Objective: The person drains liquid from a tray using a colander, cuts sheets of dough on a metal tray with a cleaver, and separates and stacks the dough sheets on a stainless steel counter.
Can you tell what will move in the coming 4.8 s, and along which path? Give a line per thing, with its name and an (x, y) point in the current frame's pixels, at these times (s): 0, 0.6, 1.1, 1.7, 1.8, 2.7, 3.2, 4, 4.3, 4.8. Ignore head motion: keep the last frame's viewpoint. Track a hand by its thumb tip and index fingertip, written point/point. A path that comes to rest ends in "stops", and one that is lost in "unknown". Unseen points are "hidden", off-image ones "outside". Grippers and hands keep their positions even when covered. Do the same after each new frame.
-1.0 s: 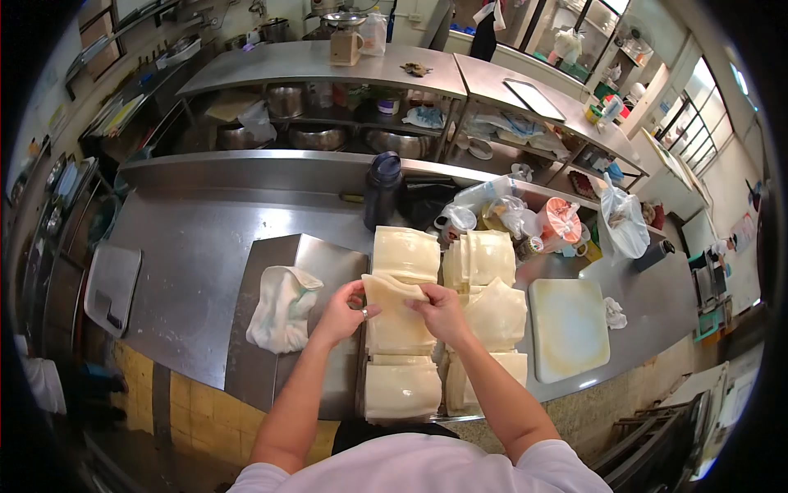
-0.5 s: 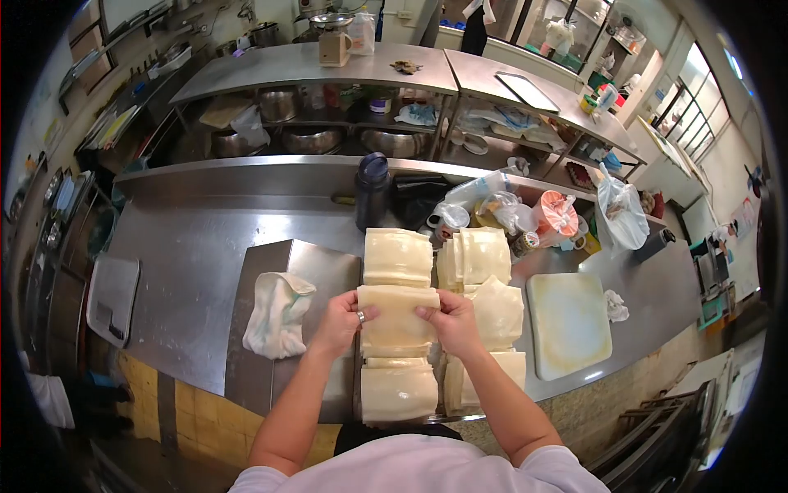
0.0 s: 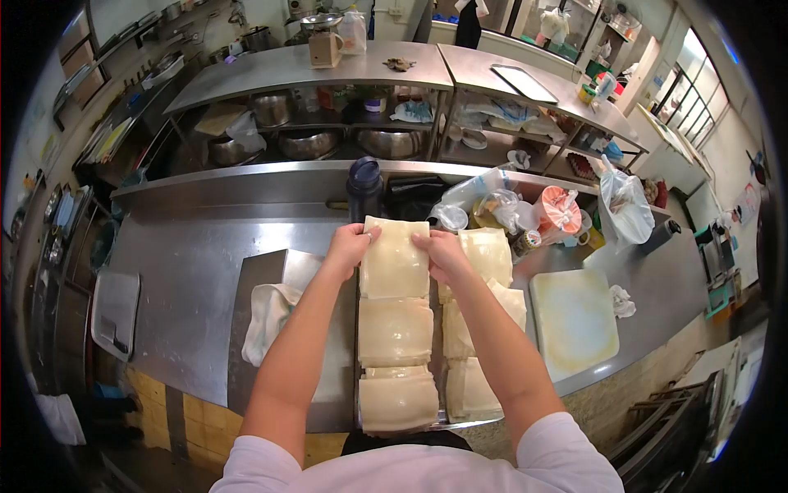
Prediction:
folded pale dough sheet: (505, 308) (505, 308) (506, 319) (501, 317) (499, 316) (462, 276) (492, 336) (493, 384) stops
folded pale dough sheet: hidden hidden hidden hidden hidden (492, 329) (492, 329) (502, 317) stops
left hand: (382, 232)/(380, 235) (437, 272)/(432, 263) (487, 310)/(470, 305) (483, 308)/(467, 307) (480, 307)/(464, 306) (436, 241)/(468, 251) (494, 324)/(497, 315) (489, 308)/(474, 291) (491, 304)/(474, 291) (496, 305)/(475, 297)
right hand: (412, 235)/(409, 235) (503, 269)/(509, 260) (516, 324)/(522, 322) (503, 260)/(512, 259) (497, 257)/(506, 261) (495, 262)/(497, 256) (517, 333)/(511, 322) (519, 325)/(528, 321) (519, 318)/(518, 324) (514, 313)/(517, 316)

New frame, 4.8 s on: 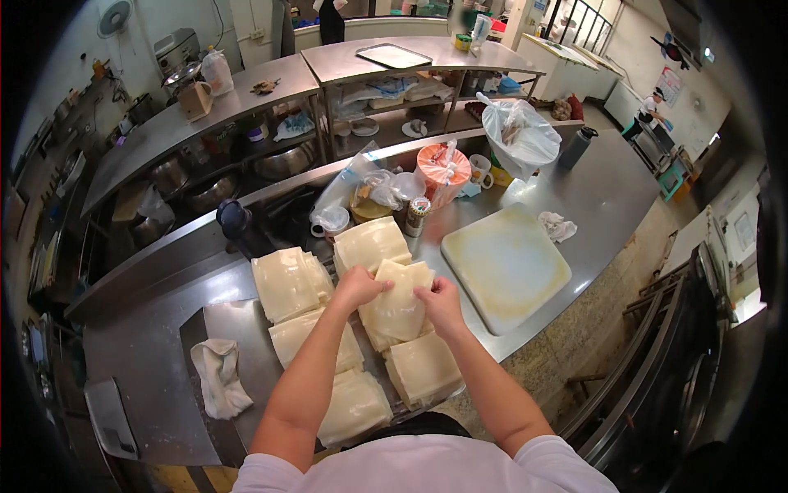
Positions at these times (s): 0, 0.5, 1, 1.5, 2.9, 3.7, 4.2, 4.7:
folded pale dough sheet: (400, 299) (398, 303) (384, 290) (372, 237) (322, 347) hidden hidden hidden
left hand: (393, 288)/(371, 287) (382, 283)/(383, 285) (368, 284)/(375, 276) (361, 242)/(358, 237) (289, 467)/(277, 459) outside unknown
right hand: (416, 289)/(422, 290) (421, 289)/(422, 285) (398, 274)/(391, 267) (382, 224)/(380, 221) (296, 455)/(289, 447) unknown

